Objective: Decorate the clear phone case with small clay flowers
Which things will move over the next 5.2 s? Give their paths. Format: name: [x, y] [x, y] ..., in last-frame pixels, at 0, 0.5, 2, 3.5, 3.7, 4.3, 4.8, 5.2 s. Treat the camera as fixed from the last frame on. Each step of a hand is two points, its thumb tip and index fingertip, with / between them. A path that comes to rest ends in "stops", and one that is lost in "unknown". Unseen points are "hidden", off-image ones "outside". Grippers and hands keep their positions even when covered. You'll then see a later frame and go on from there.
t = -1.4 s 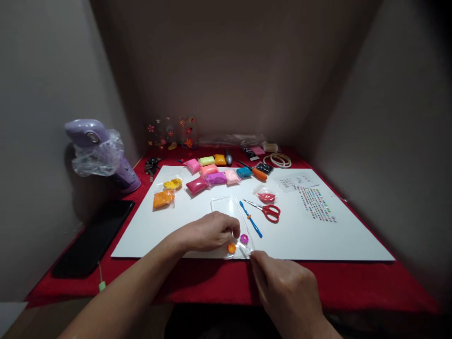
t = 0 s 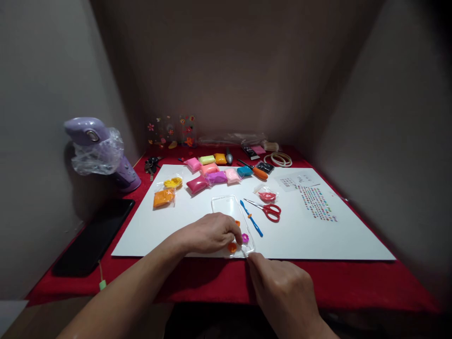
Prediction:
roll of thin white tape: hidden hidden hidden [279, 313] [273, 315] [267, 315] [268, 320] [267, 319]
red-handled scissors: [266, 210] [266, 210] [266, 210] [266, 210] [266, 210] [270, 215] [283, 252] [270, 253]
left hand: [228, 237]/[243, 248] [228, 237]/[242, 247] [227, 240]/[244, 252] [259, 289]/[263, 285] [257, 291]/[260, 301] [257, 295]/[260, 302] [254, 291]/[253, 299] [253, 291]/[253, 297]
right hand: [264, 261]/[256, 268] [265, 261]/[258, 271] [256, 261]/[255, 260] [269, 248]/[270, 265] [280, 228]/[277, 234] [283, 217]/[278, 216] [299, 256]/[286, 253] [297, 257]/[279, 256]

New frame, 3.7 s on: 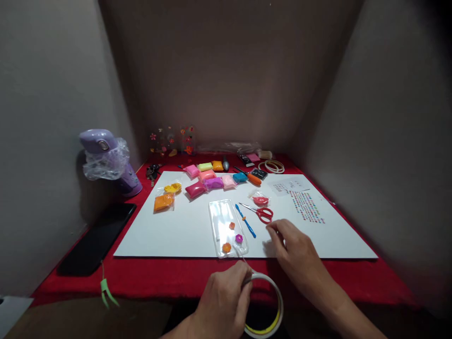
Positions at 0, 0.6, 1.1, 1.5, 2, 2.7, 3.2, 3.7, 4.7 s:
roll of thin white tape: [262, 305] [256, 305] [257, 309] [256, 308] [255, 307] [253, 307] stops
red-handled scissors: [258, 212] [262, 217] [272, 249] [262, 251] [263, 252] [255, 251] [255, 251] [256, 252] [278, 237]
left hand: [248, 285]/[250, 293] [247, 287]/[250, 294] [245, 284]/[245, 291] [244, 284]/[244, 289] [244, 281]/[241, 289] stops
right hand: [270, 228]/[267, 234] [274, 219]/[269, 218] [287, 253]/[275, 250] [285, 255]/[270, 255] [286, 253]/[276, 257] [278, 254]/[266, 255] [273, 251]/[263, 254] [270, 249]/[264, 255] [291, 236]/[281, 234]

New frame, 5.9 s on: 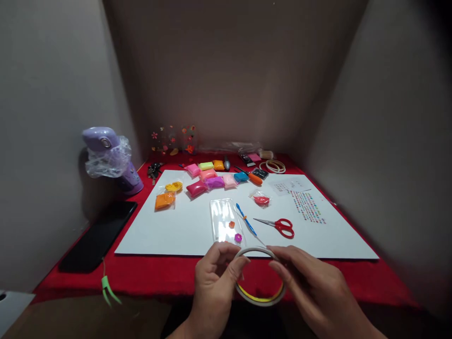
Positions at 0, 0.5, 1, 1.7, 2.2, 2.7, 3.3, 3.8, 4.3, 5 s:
roll of thin white tape: [260, 277] [290, 204] [285, 207] stops
left hand: [246, 257]/[241, 257] [221, 217]/[223, 215] [210, 225]/[214, 226] [214, 228]/[216, 232] [213, 228]/[217, 232] [213, 229]/[218, 234] [213, 229]/[217, 234] [215, 229]/[220, 232] [220, 234]/[224, 239] [220, 235]/[223, 240]
right hand: [278, 267]/[267, 253] [302, 197]/[301, 202] [247, 260]/[240, 254] [243, 256]/[236, 252] [239, 256]/[233, 246] [236, 258]/[231, 245] [237, 258]/[232, 246] [240, 261]/[235, 251] stops

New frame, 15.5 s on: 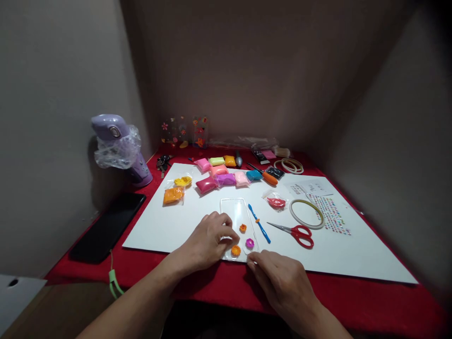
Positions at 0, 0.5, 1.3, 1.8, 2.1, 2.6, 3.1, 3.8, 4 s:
right hand: [255, 262]/[249, 263] [257, 261]/[243, 252] stops

